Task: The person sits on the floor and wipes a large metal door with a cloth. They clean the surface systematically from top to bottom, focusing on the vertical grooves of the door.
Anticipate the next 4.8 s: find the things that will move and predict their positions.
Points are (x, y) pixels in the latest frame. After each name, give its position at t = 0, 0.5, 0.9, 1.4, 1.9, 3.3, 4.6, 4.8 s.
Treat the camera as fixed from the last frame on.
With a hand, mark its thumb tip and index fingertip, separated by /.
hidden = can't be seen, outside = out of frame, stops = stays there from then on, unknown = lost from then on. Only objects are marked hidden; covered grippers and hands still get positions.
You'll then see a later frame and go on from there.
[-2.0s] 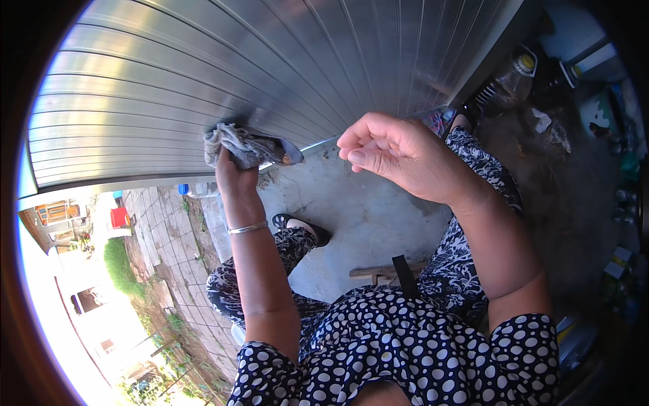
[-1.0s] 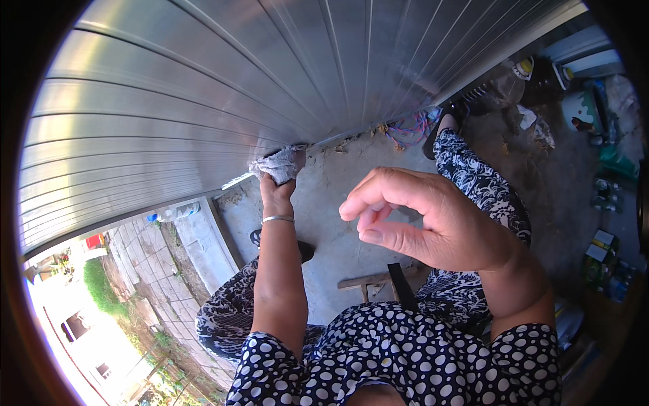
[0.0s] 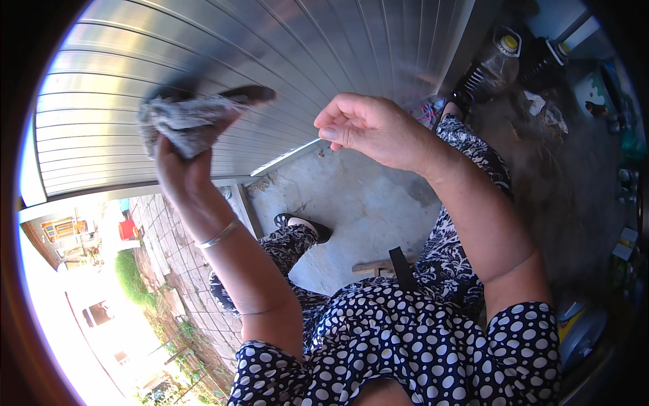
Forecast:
gray cleaning cloth: (190, 120) (291, 152) (310, 156) (283, 149) (109, 101) (308, 154) (151, 93) (127, 94)
left hand: (165, 129)/(172, 108) (278, 154)/(284, 145) (300, 156)/(305, 149) (263, 152)/(271, 137) (86, 139)/(92, 109) (299, 150)/(303, 143) (131, 114)/(139, 98) (106, 115)/(118, 91)
right hand: (320, 135)/(321, 131) (330, 157)/(329, 143) (323, 179)/(316, 159) (322, 158)/(321, 149) (322, 129)/(323, 131) (327, 150)/(324, 138) (326, 115)/(326, 114) (322, 116)/(321, 115)

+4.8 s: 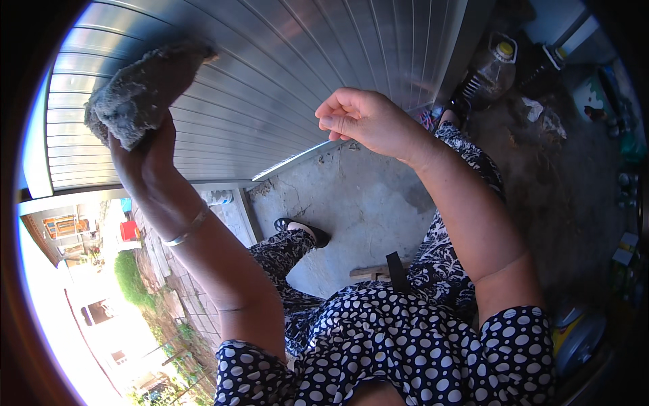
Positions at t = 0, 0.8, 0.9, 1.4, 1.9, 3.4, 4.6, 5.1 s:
gray cleaning cloth: (142, 91) (314, 152) (319, 154) (319, 151) (259, 131) (328, 153) (176, 49) (304, 118)
left hand: (122, 109)/(134, 88) (301, 150)/(305, 145) (309, 152)/(312, 147) (309, 150)/(314, 144) (234, 135)/(244, 117) (315, 148)/(321, 144) (133, 71)/(156, 45) (289, 112)/(300, 103)
right hand: (323, 120)/(322, 119) (325, 146)/(323, 137) (324, 149)/(323, 138) (326, 151)/(324, 141) (324, 123)/(324, 122) (327, 147)/(331, 133) (344, 91)/(340, 93) (354, 96)/(346, 96)

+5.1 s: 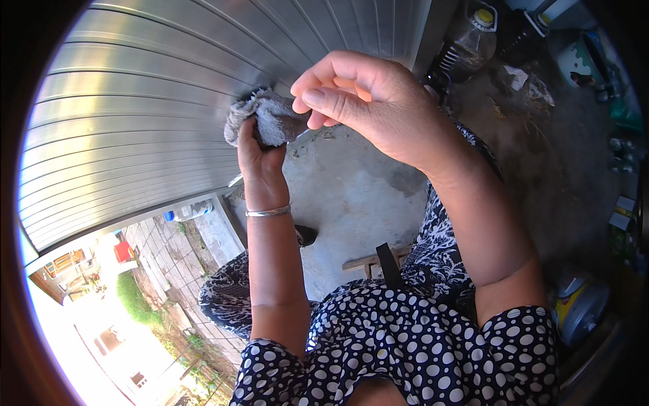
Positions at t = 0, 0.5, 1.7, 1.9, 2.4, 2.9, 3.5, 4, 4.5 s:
gray cleaning cloth: (267, 119) (302, 133) (65, 80) (208, 65) (299, 115) (321, 131) (237, 145) (269, 162) (225, 175)
left hand: (249, 116)/(259, 103) (299, 137)/(307, 131) unknown
right hand: (307, 98)/(299, 97) (303, 129)/(295, 118) (344, 34)/(330, 44) (350, 34)/(333, 43) (352, 64)/(332, 72) (344, 78)/(332, 78) (296, 111)/(283, 125) (285, 170)/(273, 123) (222, 184)/(201, 144)

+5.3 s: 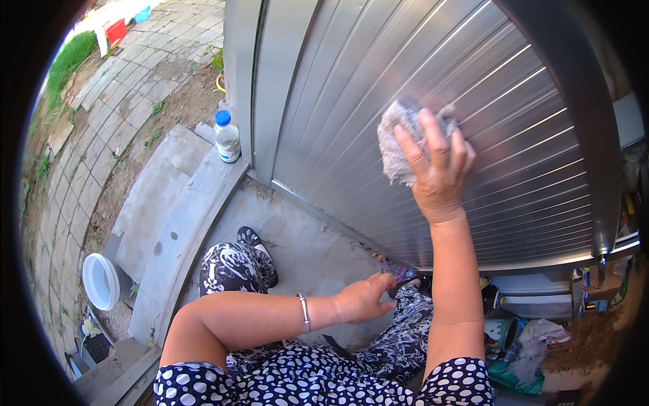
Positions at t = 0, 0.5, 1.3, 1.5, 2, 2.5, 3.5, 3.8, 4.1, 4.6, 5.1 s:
gray cleaning cloth: (411, 142) (350, 198) (393, 57) (347, 112) (327, 180) outside (309, 149) (307, 148) outside (319, 75) (304, 159)
left hand: (392, 306)/(391, 285) (392, 313)/(391, 296) (392, 299)/(389, 285) (392, 307)/(390, 292) (391, 315)/(391, 303) (387, 312)/(388, 300) (377, 328)/(384, 312) (376, 320)/(382, 305) (380, 318)/(383, 303) (377, 318)/(380, 304) (371, 336)/(376, 320)
right hand: (420, 148)/(401, 131) (334, 209)/(326, 198) (406, 64)/(378, 37) (346, 122)/(328, 106) (314, 190)/(305, 181) (435, 13)/outside (291, 160)/(285, 150) (296, 158)/(288, 149) outside (322, 80)/(305, 67) (287, 171)/(283, 163)

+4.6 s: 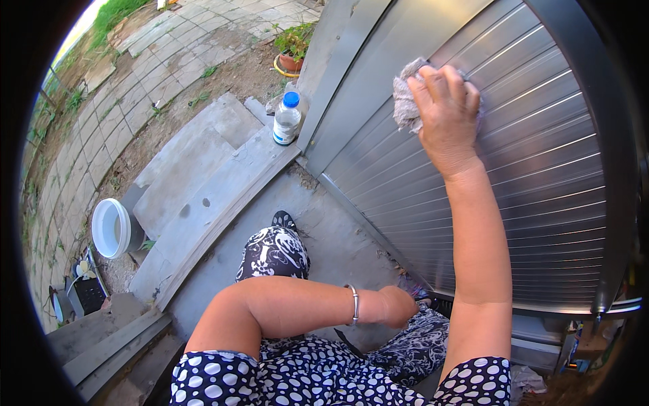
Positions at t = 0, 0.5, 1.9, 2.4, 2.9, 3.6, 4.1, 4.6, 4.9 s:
gray cleaning cloth: (422, 94) (364, 162) (354, 169) (340, 186) (390, 184) (402, 177) (361, 207) (394, 209) (524, 183)
left hand: (399, 328)/(403, 315) (393, 343)/(398, 329) (380, 332)/(380, 328) (366, 325)/(367, 322) (375, 316)/(379, 311) (372, 321)/(373, 314) (364, 331)/(367, 323) (369, 326)/(373, 317) (371, 316)/(375, 307)
right hand: (422, 100)/(412, 83) (345, 170)/(342, 161) (334, 175)/(333, 168) (323, 196)/(322, 190) (388, 190)/(381, 178) (392, 183)/(388, 169) (346, 215)/(343, 205) (384, 213)/(379, 200) (522, 188)/(533, 168)

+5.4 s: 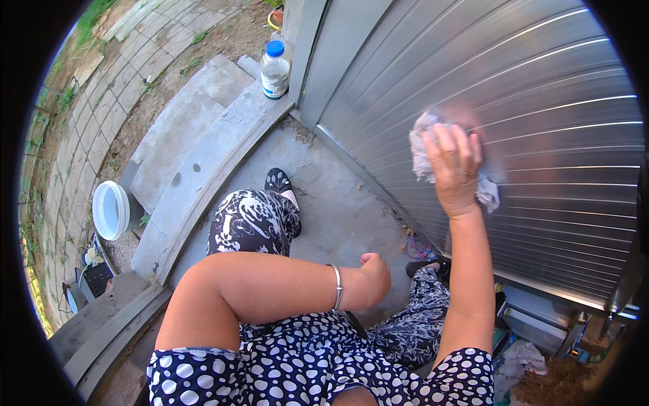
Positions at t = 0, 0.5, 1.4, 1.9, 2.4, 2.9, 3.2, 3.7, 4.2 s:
gray cleaning cloth: (439, 150) (386, 175) (557, 172) (429, 173) (389, 188) (408, 190) (564, 170) (465, 168) (403, 193)
left hand: (364, 295)/(370, 283) (364, 302)/(368, 290) (365, 285)/(372, 272) (363, 294)/(371, 280) (366, 302)/(369, 287) (369, 298)/(377, 284) (372, 285)/(381, 272) (366, 289)/(376, 276) (371, 306)/(375, 291)
right hand: (434, 154)/(428, 135) (361, 173)/(359, 160) (554, 170)/(572, 151) (421, 174)/(419, 160) (370, 191)/(368, 182) (401, 191)/(399, 178) (562, 172)/(578, 151) (464, 173)/(460, 155) (382, 195)/(379, 184)

